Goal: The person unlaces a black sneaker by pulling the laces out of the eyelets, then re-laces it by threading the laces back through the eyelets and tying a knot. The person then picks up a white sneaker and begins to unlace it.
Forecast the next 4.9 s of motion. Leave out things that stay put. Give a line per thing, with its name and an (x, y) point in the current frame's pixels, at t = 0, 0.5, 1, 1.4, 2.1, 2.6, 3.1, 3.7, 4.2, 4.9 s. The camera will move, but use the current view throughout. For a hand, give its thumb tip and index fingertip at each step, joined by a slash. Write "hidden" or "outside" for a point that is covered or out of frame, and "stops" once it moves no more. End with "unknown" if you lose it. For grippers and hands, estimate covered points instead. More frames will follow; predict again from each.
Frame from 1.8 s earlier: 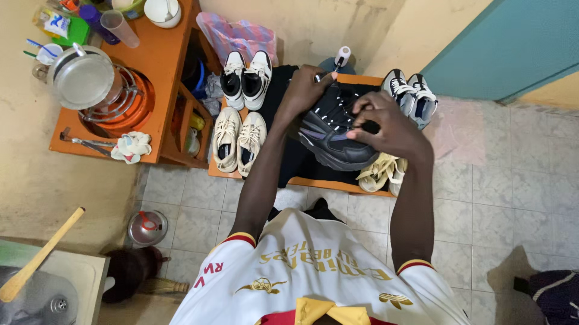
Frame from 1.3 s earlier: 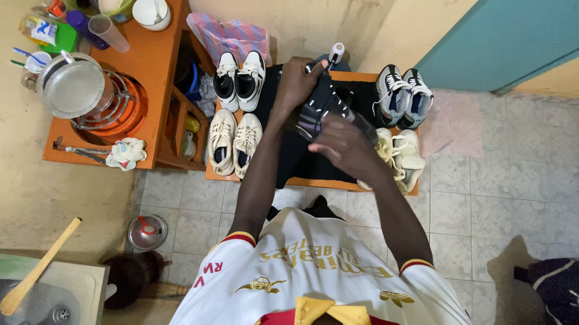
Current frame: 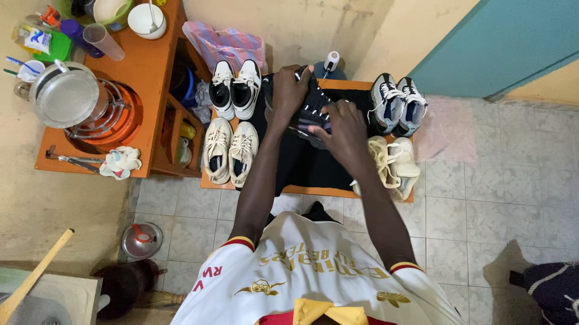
black sneaker: (314, 110) (313, 110) (311, 104) (318, 110) (320, 119) (333, 103) (333, 105) (332, 101) (335, 93) (351, 89)
black shoelace: (317, 108) (316, 102) (317, 103) (325, 118) (307, 133) (318, 123) (318, 122) (315, 118) (319, 112) (335, 106)
left hand: (312, 66)/(304, 76) (306, 67)/(301, 74) (295, 85)/(295, 90) (301, 91)/(299, 92) (303, 87)/(301, 85) (320, 112)/(315, 98) (321, 102)/(321, 97) (321, 99)/(313, 90) (324, 96)/(325, 80) (320, 98)/(319, 88)
right hand: (312, 127)/(326, 111) (319, 95)/(329, 98) (319, 108)/(327, 109) (331, 123)/(344, 86) (338, 107)/(324, 109) (353, 99)/(338, 94) (350, 97)/(332, 95) (349, 95)/(333, 98) (350, 89)/(338, 88) (361, 87)/(346, 87)

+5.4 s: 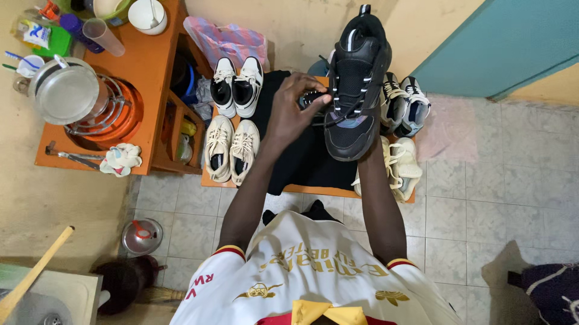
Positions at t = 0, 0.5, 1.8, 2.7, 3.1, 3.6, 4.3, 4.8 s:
black sneaker: (356, 88) (366, 82) (357, 91) (340, 98) (335, 101) (339, 94) (343, 84) (330, 78)
black shoelace: (342, 107) (336, 114) (354, 113) (341, 117) (338, 125) (336, 113) (340, 105) (331, 100)
left hand: (328, 99)/(320, 90) (320, 131)/(313, 123) (348, 126)/(340, 119) (299, 79)/(312, 68) (307, 90)/(315, 104) (305, 116)/(335, 121) (303, 110)/(344, 111) (289, 107)/(333, 104)
right hand: (361, 85)/(346, 83) (364, 87)/(349, 84) (362, 90)/(348, 84) (342, 102)/(328, 97) (341, 103)/(328, 98) (335, 98)/(321, 93) (337, 95)/(327, 91) (356, 104)/(360, 92)

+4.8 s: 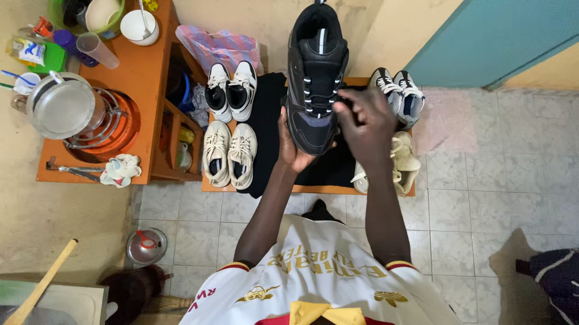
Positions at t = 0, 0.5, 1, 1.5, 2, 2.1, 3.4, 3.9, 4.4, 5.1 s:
black sneaker: (317, 79) (317, 78) (304, 89) (286, 88) (302, 86) (304, 87) (305, 79) (292, 79) (300, 74) (289, 75)
black shoelace: (319, 101) (318, 105) (308, 108) (275, 130) (292, 135) (290, 140) (312, 96) (325, 96) (307, 93) (339, 117)
left hand: (279, 110)/(322, 105) (283, 117)/(310, 116) (275, 120)/(309, 115) (262, 124)/(289, 116) (276, 118)/(310, 111) (279, 118)/(315, 112) (279, 112)/(309, 105) (267, 110)/(302, 99) (275, 111)/(304, 102) (266, 107)/(301, 96)
right hand: (341, 103)/(345, 91) (294, 130)/(296, 123) (313, 115)/(314, 104) (286, 122)/(293, 124) (284, 162)/(287, 165) (283, 178)/(289, 177) (313, 102)/(325, 89) (349, 98)/(352, 96) (309, 98)/(316, 95) (400, 157)/(394, 159)

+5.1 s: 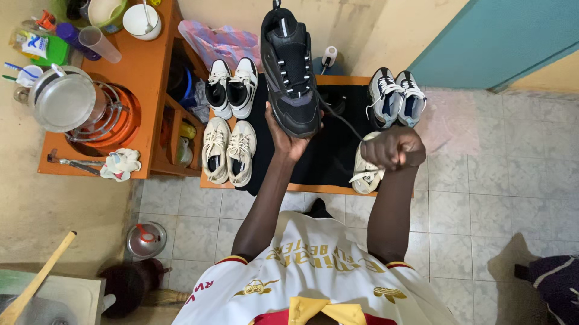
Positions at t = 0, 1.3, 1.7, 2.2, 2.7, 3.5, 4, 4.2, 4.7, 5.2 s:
black sneaker: (289, 74) (293, 68) (282, 62) (287, 65) (288, 63) (303, 67) (308, 68) (307, 69) (301, 69) (300, 71)
black shoelace: (338, 117) (305, 88) (292, 152) (302, 110) (292, 109) (313, 103) (316, 103) (314, 104) (302, 112) (307, 107)
left hand: (266, 106)/(302, 95) (271, 107)/(297, 97) (259, 91)/(299, 81) (266, 96)/(297, 88) (265, 92)/(303, 86) (275, 95)/(305, 87) (277, 96)/(307, 90) (278, 97)/(309, 92) (272, 99)/(300, 93) (271, 103)/(299, 99)
right hand: (400, 160)/(393, 161) (296, 118)/(302, 115) (309, 238)/(313, 229) (300, 105)/(314, 97) (281, 153)/(283, 146) (331, 73)/(334, 74) (331, 76)/(332, 77) (333, 80)/(333, 79) (310, 96)/(311, 90) (295, 110)/(303, 113)

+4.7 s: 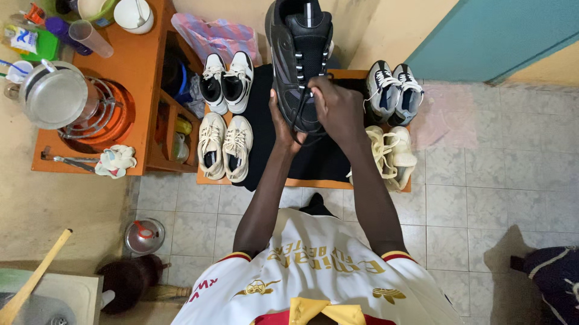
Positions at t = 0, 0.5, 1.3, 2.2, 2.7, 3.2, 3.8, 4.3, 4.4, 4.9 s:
black sneaker: (300, 61) (299, 64) (290, 61) (287, 63) (309, 84) (314, 108) (324, 93) (335, 72) (330, 76) (316, 91)
black shoelace: (302, 107) (307, 101) (312, 99) (329, 119) hidden hidden hidden hidden hidden hidden
left hand: (271, 93)/(299, 87) (270, 97)/(298, 93) (269, 98)/(298, 88) (261, 91)/(294, 79) (271, 95)/(301, 100) (279, 107)/(300, 120) (286, 83)/(312, 103) (299, 78)/(294, 70) (297, 82)/(292, 73) (293, 93)/(285, 83)
right hand: (310, 90)/(311, 84) (294, 105)/(303, 107) (298, 118)/(302, 122) (339, 119)/(343, 124) (326, 89)/(336, 55) (331, 123)/(336, 114) (321, 109)/(332, 110) (326, 73)/(330, 70) (320, 77)/(324, 74) (310, 99)/(312, 96)

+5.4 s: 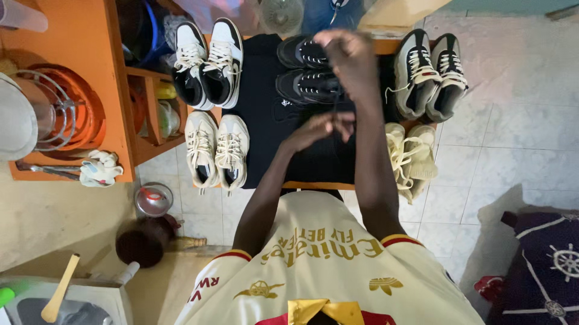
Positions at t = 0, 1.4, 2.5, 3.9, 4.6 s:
cream-white sneaker: (233, 151) (233, 151) (213, 150) (271, 128) (312, 132)
left hand: (330, 122)/(345, 118) (308, 90)/(305, 78) (172, 137)/(176, 127) (244, 148)/(256, 140) (280, 140)/(292, 135)
right hand: (327, 43)/(322, 40) (320, 88)/(327, 73) (249, 136)/(248, 134) (273, 158)/(284, 142) (307, 174)/(322, 153)

